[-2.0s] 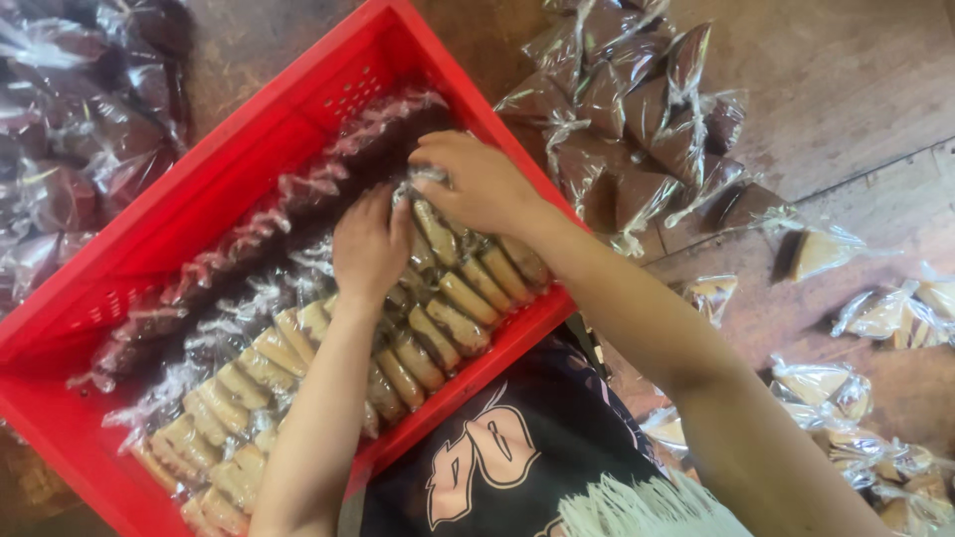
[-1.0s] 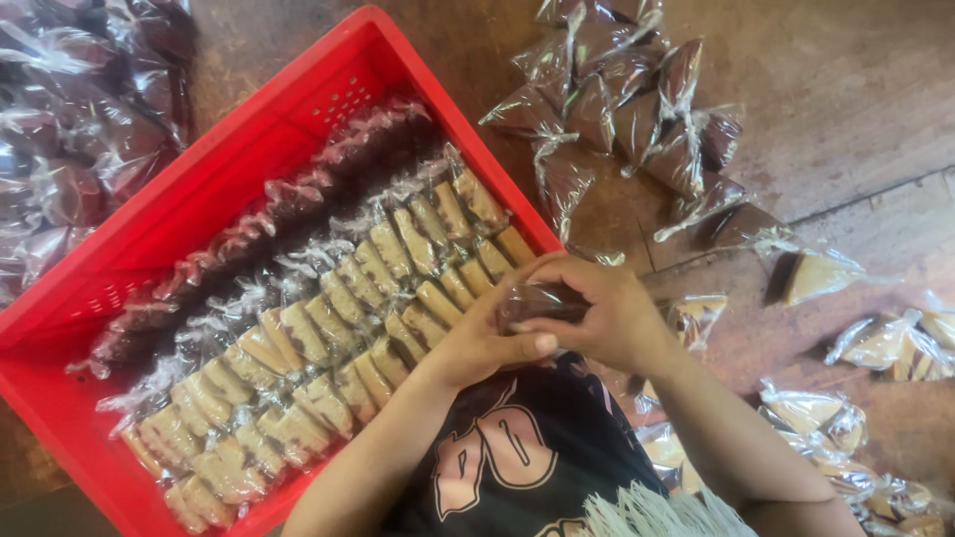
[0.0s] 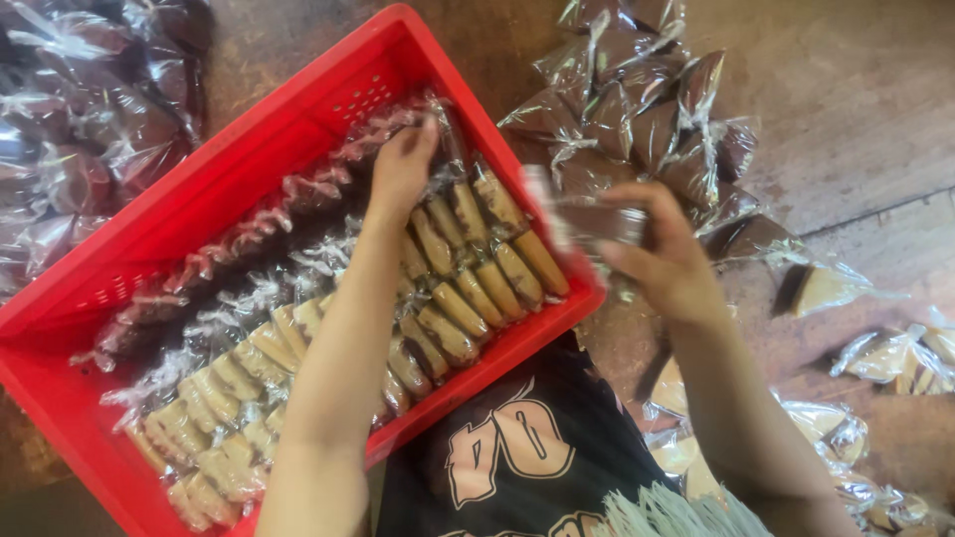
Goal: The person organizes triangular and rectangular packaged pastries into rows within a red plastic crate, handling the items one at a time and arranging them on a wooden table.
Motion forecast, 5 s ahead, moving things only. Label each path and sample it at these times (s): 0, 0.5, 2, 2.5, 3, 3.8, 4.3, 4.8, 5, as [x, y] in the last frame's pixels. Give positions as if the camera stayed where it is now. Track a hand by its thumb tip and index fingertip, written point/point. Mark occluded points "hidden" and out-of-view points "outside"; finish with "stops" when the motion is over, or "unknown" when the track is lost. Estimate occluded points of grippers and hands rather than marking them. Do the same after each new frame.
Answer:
wrapped brown triangular pastry: [449, 137] [407, 168] stops
wrapped brown triangular pastry: [594, 224] [406, 161] [389, 187] stops
wrapped brown triangular pastry: [589, 172] [561, 189] [330, 239] [324, 223] [335, 231] [342, 207] [325, 219] stops
wrapped brown triangular pastry: [692, 170] [692, 170] [714, 144] [340, 205] stops
wrapped brown triangular pastry: [540, 118] [540, 118] [540, 118] [540, 118] [540, 118] [536, 191] [483, 294] [462, 309] [489, 321]
wrapped brown triangular pastry: [609, 121] [609, 121] [609, 121] [609, 121] [609, 121] [609, 121] [609, 121] [623, 191] [611, 231]
left hand: [430, 125]/[428, 136] [411, 166]/[394, 157] [340, 241]/[319, 211] [358, 227]/[328, 199] [370, 234]/[351, 222] [349, 226]/[328, 206] [470, 310]/[491, 264] [476, 326]/[478, 282] [499, 344]/[502, 292]
right hand: [600, 249]/[604, 200] [536, 188]/[550, 154] [690, 159]/[718, 145] [365, 186]/[378, 158] [349, 193]/[357, 170] [555, 208]/[547, 174] [544, 261]/[532, 243] [602, 198]/[647, 175] [592, 231]/[629, 204]

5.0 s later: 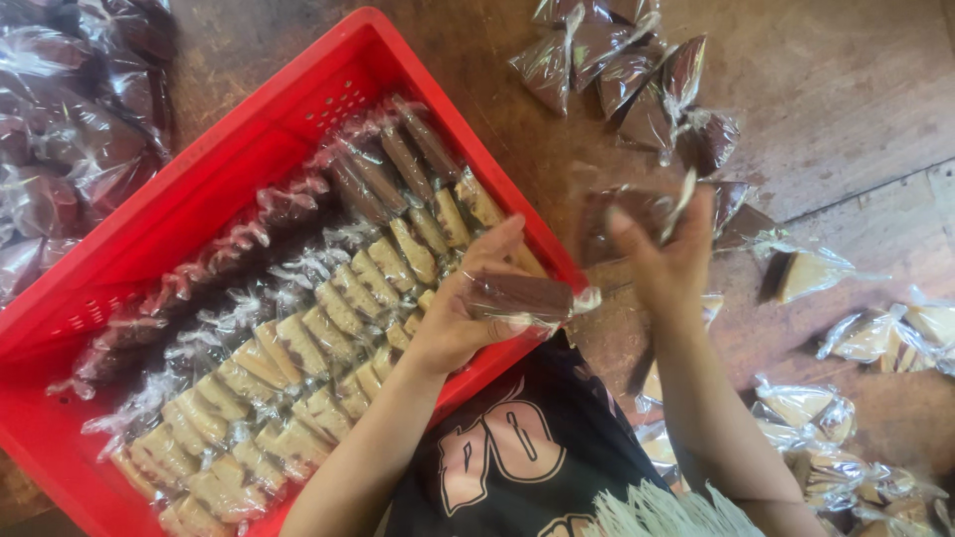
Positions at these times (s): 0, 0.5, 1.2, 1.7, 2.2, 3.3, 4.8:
wrapped brown triangular pastry: [519, 298] [410, 311] [277, 254] [276, 272] [287, 252] hidden hidden
wrapped brown triangular pastry: [630, 218] [427, 295] [313, 231] hidden hidden hidden hidden
wrapped brown triangular pastry: [545, 70] [578, 82] [327, 215] [293, 236] [313, 231] hidden hidden
left hand: [522, 325]/[524, 274] [418, 306]/[420, 252] [328, 252]/[287, 218] [324, 266]/[303, 241] [330, 240]/[317, 235] [359, 209]/[312, 221] [392, 181]/[346, 145]
right hand: [611, 218]/[648, 192] [556, 106]/[574, 67] [355, 215]/[357, 181] [304, 247]/[308, 204] [305, 219]/[310, 185] [351, 175]/[358, 141] [365, 149]/[369, 127]

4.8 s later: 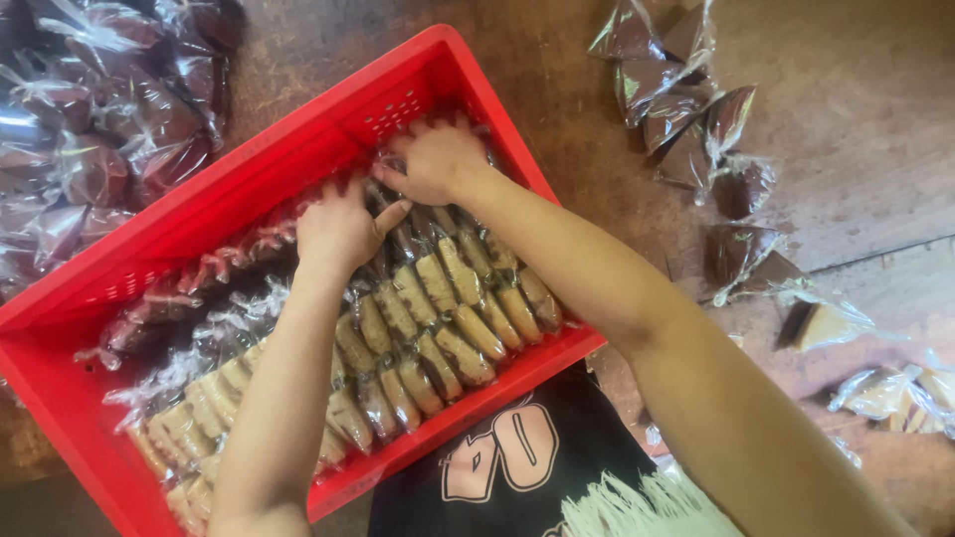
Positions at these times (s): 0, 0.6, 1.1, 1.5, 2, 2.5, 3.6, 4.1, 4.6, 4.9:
wrapped brown triangular pastry: [627, 31] [656, 24] [672, 165] [672, 165] [672, 165] [672, 165] [672, 165] [696, 198] [525, 205] [452, 171]
wrapped brown triangular pastry: [689, 37] [721, 46] [722, 170] [598, 216] [357, 275] [411, 225] [450, 118] [465, 110] stops
wrapped brown triangular pastry: [743, 185] [743, 185] [743, 185] [743, 185] [901, 180] [642, 178] [492, 97] stops
wrapped brown triangular pastry: [730, 118] [730, 118] [730, 118] [730, 118] [730, 118] [730, 118] [730, 118] [730, 118] [814, 103] [819, 127]
wrapped brown triangular pastry: [645, 84] [664, 95] [703, 273] stops
left hand: [410, 210]/[361, 168] [333, 289]/[284, 255] [440, 267]/[407, 221] [608, 256]/[585, 187] [372, 277]/[365, 257] [418, 241]/[403, 217] [453, 119]/[429, 103] [499, 157]/[475, 126] [515, 214]/[514, 182] [432, 183]/[445, 144]
right hand: [382, 176]/[387, 148] [635, 51]/[691, 23] [694, 164]/[714, 166] [702, 194]/[702, 187] [917, 190]/[906, 170] [637, 186]/[646, 157] [638, 146]/[675, 119] [693, 192]/[700, 185] [739, 112]/[795, 67] [789, 125]/[844, 120]

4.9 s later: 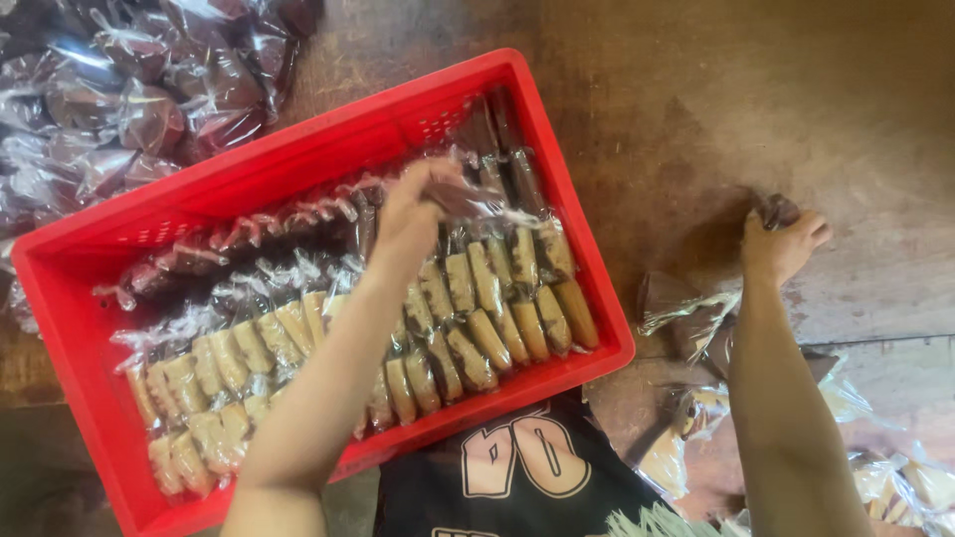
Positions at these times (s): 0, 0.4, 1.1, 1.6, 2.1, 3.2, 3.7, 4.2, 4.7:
wrapped brown triangular pastry: [466, 197] [473, 163] [460, 151] stops
wrapped brown triangular pastry: [777, 213] [746, 224] [562, 270] [407, 165] [443, 140] [427, 165] stops
wrapped brown triangular pastry: [666, 301] [666, 301] [666, 301] [666, 301] [731, 285] [361, 181] [370, 194] [337, 197] [364, 170]
wrapped brown triangular pastry: [698, 331] [698, 331] [698, 331] [698, 331] [698, 331] [699, 329] [460, 251] [378, 171] [378, 171]
left hand: [443, 208]/[460, 176] [466, 146]/[450, 143] [495, 220]/[493, 192] [409, 166]/[396, 145] [470, 154]/[421, 127] [375, 188]/[346, 160] [372, 174]/[359, 164] [348, 197]/[329, 184] [376, 175]/[356, 163]
right hand: [753, 209]/[798, 210] [784, 236]/[786, 226] [604, 258]/[590, 235] [645, 334]/[661, 289] [723, 282]/[743, 265] [674, 332]/[712, 319] [468, 268]/[479, 241] [396, 212]/[404, 177] [400, 190]/[411, 136]

